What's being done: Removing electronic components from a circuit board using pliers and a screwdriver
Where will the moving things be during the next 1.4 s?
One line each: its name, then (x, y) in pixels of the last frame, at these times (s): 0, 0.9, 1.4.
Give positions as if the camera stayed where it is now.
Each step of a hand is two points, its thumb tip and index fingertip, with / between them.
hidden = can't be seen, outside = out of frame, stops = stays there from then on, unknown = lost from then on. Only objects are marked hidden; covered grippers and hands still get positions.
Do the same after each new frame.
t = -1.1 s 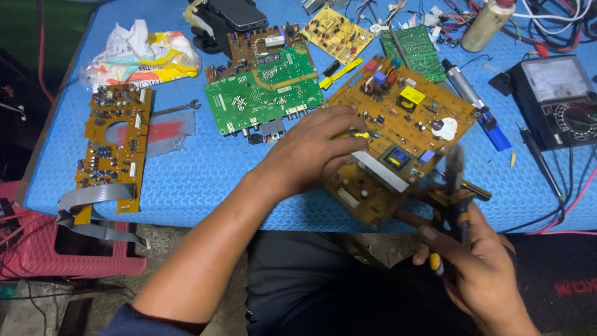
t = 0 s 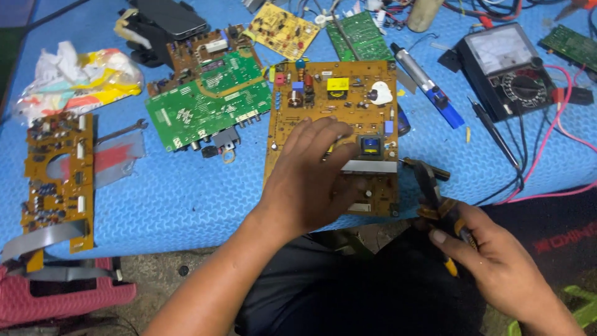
large brown circuit board with yellow transformer: (333, 137) (347, 130) (362, 123)
black and yellow pliers: (444, 213) (452, 210) (458, 200)
left hand: (361, 183)/(356, 155) (379, 216)/(402, 150) (404, 194)/(395, 138)
right hand: (435, 233)/(427, 209) (448, 231)/(444, 203) (453, 225)/(452, 183)

